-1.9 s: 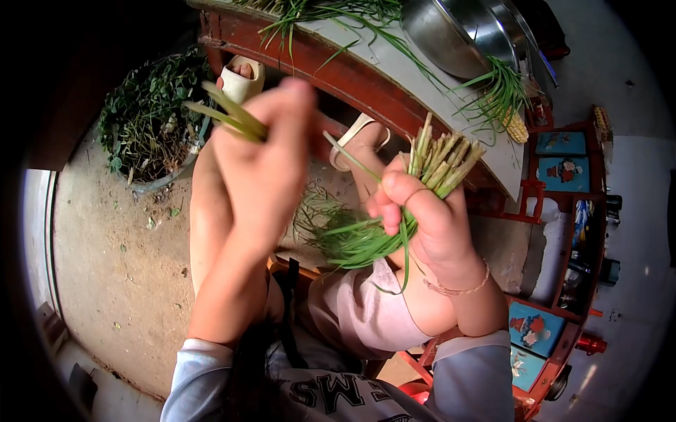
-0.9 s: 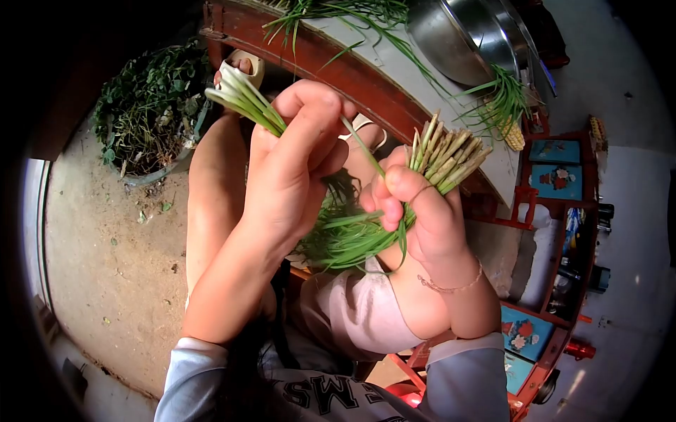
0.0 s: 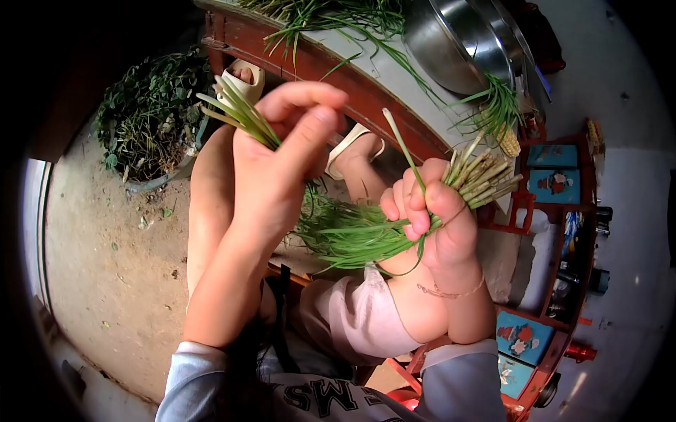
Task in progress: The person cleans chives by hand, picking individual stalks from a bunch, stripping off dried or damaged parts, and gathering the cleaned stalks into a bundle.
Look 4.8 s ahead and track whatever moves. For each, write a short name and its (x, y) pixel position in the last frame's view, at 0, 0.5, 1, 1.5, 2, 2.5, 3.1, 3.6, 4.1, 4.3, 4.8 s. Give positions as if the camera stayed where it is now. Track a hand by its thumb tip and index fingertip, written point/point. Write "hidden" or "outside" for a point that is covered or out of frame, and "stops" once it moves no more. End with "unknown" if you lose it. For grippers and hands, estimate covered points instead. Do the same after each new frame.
large chive bunch with brown ends: (433, 218) (418, 220) (406, 214) (396, 211) (422, 211) (429, 204) (409, 220) (421, 208) (418, 207) (458, 189) (471, 205)
small chive bundle with white ends: (270, 140) (287, 162) (293, 158) (306, 130) (246, 135) (234, 143) (319, 158) (256, 125) (270, 134) (232, 121) (211, 116)
single chive stalk: (423, 188) (395, 198) (380, 186) (359, 167) (312, 161) hidden hidden hidden hidden hidden hidden
single chive stalk: hidden hidden hidden hidden hidden hidden hidden (376, 163) (369, 172) (362, 132) (311, 134)
left hand: (327, 111)/(336, 97) (363, 150)/(355, 143) (367, 141)/(371, 139) (327, 98)/(365, 139) (192, 73)/(192, 63) (167, 77)/(162, 70) (384, 162)/(381, 153) (311, 95)/(309, 103) (333, 109)/(334, 113) (276, 81)/(288, 81) (256, 73)/(271, 75)
right hand: (435, 185)/(427, 208) (408, 196)/(408, 216) (391, 189)/(393, 206) (372, 174)/(363, 169) (406, 185)/(398, 180) (418, 167)/(412, 168) (389, 204)/(379, 182) (405, 174)/(389, 167) (395, 179)/(379, 177) (480, 151)/(459, 145) (488, 160)/(477, 156)

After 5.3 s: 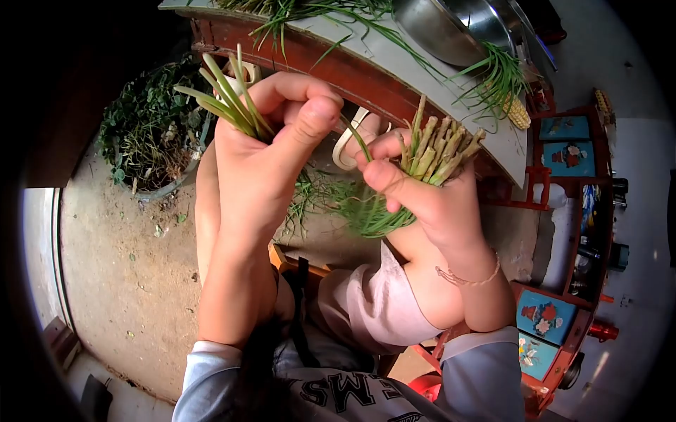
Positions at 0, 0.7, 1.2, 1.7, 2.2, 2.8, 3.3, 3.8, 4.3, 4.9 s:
large chive bunch with brown ends: (412, 190) (421, 183) (424, 187) (428, 187) (420, 185) (419, 188) (423, 190) (425, 195) (416, 193) (412, 190)
small chive bundle with white ends: (262, 131) (297, 142) (245, 115) (264, 111) (272, 118) (304, 138) (287, 131) (260, 116) (317, 146) (297, 119)
single chive stalk: (365, 153) (379, 167) (385, 154) (397, 145) (387, 147) (384, 158) (392, 165) (398, 165) (385, 158) (333, 122)
left hand: (330, 105)/(331, 98) (373, 138)/(358, 142) (303, 85)/(298, 93) (331, 109)/(312, 115) (344, 118)/(337, 108) (368, 128)/(365, 133) (341, 106)/(342, 119) (327, 101)/(323, 104) (395, 150)/(403, 145) (262, 65)/(293, 85)
right hand: (369, 167)/(369, 158) (383, 155)/(383, 154) (390, 162)/(391, 161) (405, 150)/(399, 154) (396, 150)/(391, 158) (393, 158)/(380, 167) (397, 160)/(386, 171) (404, 167)/(386, 173) (384, 165)/(368, 147) (379, 170)/(370, 163)

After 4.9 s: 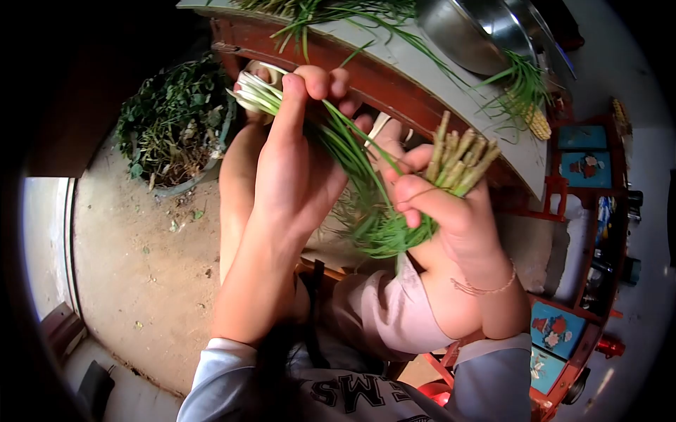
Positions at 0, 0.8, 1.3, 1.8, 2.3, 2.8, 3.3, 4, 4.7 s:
large chive bunch with brown ends: (435, 206) (464, 194) (452, 206) (435, 214) (424, 217) (441, 195) (484, 182) (463, 203) (443, 213)
small chive bundle with white ends: (322, 129) (259, 143) (234, 121) (337, 153) (345, 156) (295, 142) (202, 149) (258, 135) (266, 128)
single chive stalk: (359, 133) (318, 152) hidden hidden hidden hidden hidden hidden hidden
single chive stalk: hidden hidden hidden hidden (422, 166) (400, 152) (330, 114) (364, 163) (398, 180)
left hand: (287, 72)/(319, 94) (197, 84)/(188, 123) (275, 76)/(291, 100) (408, 143)/(412, 133) (415, 160)/(411, 156) (358, 115)/(354, 120) (182, 96)/(195, 89) (331, 117)/(329, 117) (333, 103)/(326, 109)
right hand: (404, 183)/(394, 175) (455, 153)/(447, 155) (429, 197)/(422, 156) (410, 212)/(395, 167) (398, 217)/(385, 182) (434, 164)/(412, 151) (517, 131)/(509, 128) (443, 159)/(434, 159) (407, 186)/(404, 187)

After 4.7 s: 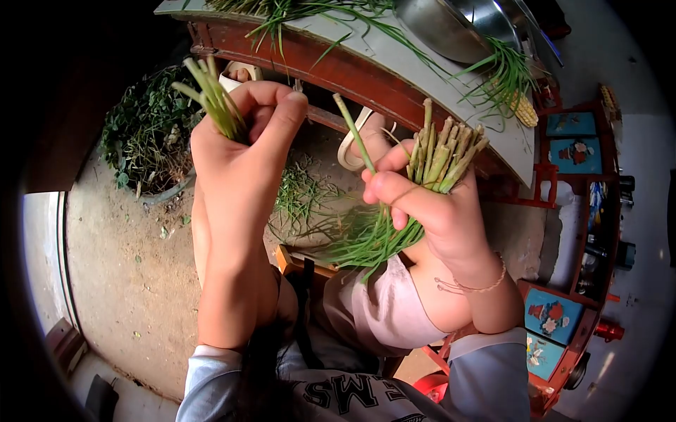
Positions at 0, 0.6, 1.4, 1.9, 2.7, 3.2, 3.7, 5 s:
large chive bunch with brown ends: (423, 206) (422, 184) (465, 161) (436, 173) (432, 181) (470, 166) (464, 173) (452, 170)
small chive bundle with white ends: (236, 130) (277, 147) (287, 153) (273, 147) (303, 167) (270, 152) (299, 151) (300, 133)
single chive stalk: (373, 174) (376, 160) (359, 151) (346, 137) (373, 160) (340, 142) (360, 145) hidden
left hand: (302, 99)/(295, 105) (359, 160)/(341, 154) (352, 159)/(346, 156) (339, 143)/(336, 145) (361, 150)/(364, 172) (328, 135)/(333, 160) (347, 130)/(358, 157) (327, 102)/(353, 168)
right hand: (382, 180)/(380, 181) (388, 156)/(386, 158) (462, 110)/(457, 109) (397, 138)/(393, 125) (392, 150)/(386, 150) (472, 109)/(465, 115) (426, 122)/(417, 109) (417, 114)/(406, 115)

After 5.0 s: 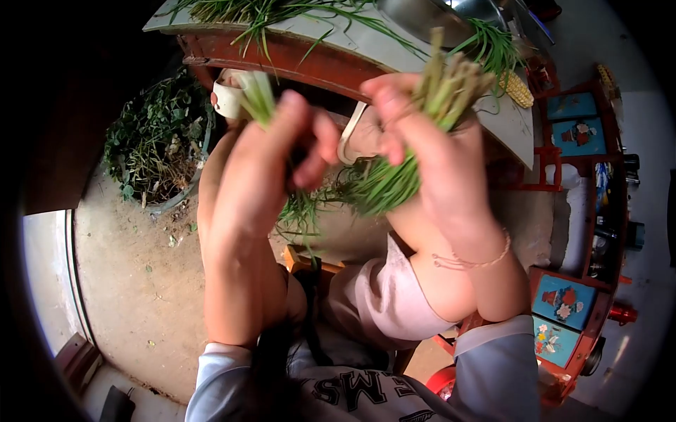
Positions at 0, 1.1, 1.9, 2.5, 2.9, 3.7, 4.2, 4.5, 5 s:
large chive bunch with brown ends: (425, 146) (385, 177) (386, 177) (381, 162) (385, 170) (394, 162) (398, 162) (409, 153) (423, 140)
small chive bundle with white ends: (272, 127) (221, 157) (271, 145) (260, 138) (220, 130) (262, 146) (280, 147) (282, 147) (253, 142)
single chive stalk: hidden hidden (354, 146) (350, 147) (323, 146) (338, 132) (348, 136) (343, 136) (314, 125)
left hand: (294, 95)/(326, 154) (161, 102)/(154, 141) (352, 135)/(344, 138) (327, 119)/(325, 126) (262, 87)/(277, 99) (336, 138)/(330, 136) (346, 148)/(336, 148) (336, 148)/(326, 148) (309, 135)/(307, 141)
right hand: (380, 93)/(372, 98) (354, 151)/(348, 137) (350, 169)/(336, 128) (357, 128)/(355, 134) (341, 148)/(339, 145) (354, 130)/(352, 125) (358, 137)/(356, 135) (385, 117)/(372, 115) (390, 111)/(392, 106)

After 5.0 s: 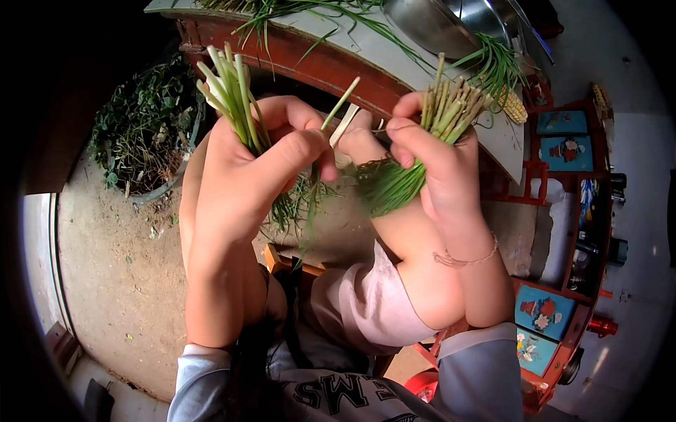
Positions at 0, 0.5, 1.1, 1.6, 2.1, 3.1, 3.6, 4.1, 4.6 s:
large chive bunch with brown ends: (429, 154) (412, 172) (409, 173) (441, 155) (430, 172) (455, 158) (414, 170) (372, 175) (433, 171)
small chive bundle with white ends: (255, 141) (277, 155) (282, 161) (278, 160) (289, 158) (288, 138) (264, 142) (271, 141) (266, 139)
single chive stalk: (322, 130) (366, 137) (354, 153) (353, 146) (358, 146) hidden hidden hidden (323, 122)
left hand: (316, 140)/(313, 146) (363, 147)/(356, 150) (352, 142)/(347, 164) (345, 140)/(346, 163) (347, 133)/(353, 156) (324, 103)/(372, 135) (245, 68)/(317, 53) (273, 74)/(351, 72) (261, 71)/(339, 59)
right hand: (398, 121)/(400, 116) (368, 137)/(369, 135) (368, 149)/(364, 146) (434, 101)/(426, 107) (391, 139)/(388, 125) (465, 95)/(449, 81) (383, 136)/(375, 126) (327, 159)/(332, 152) (417, 136)/(410, 143)

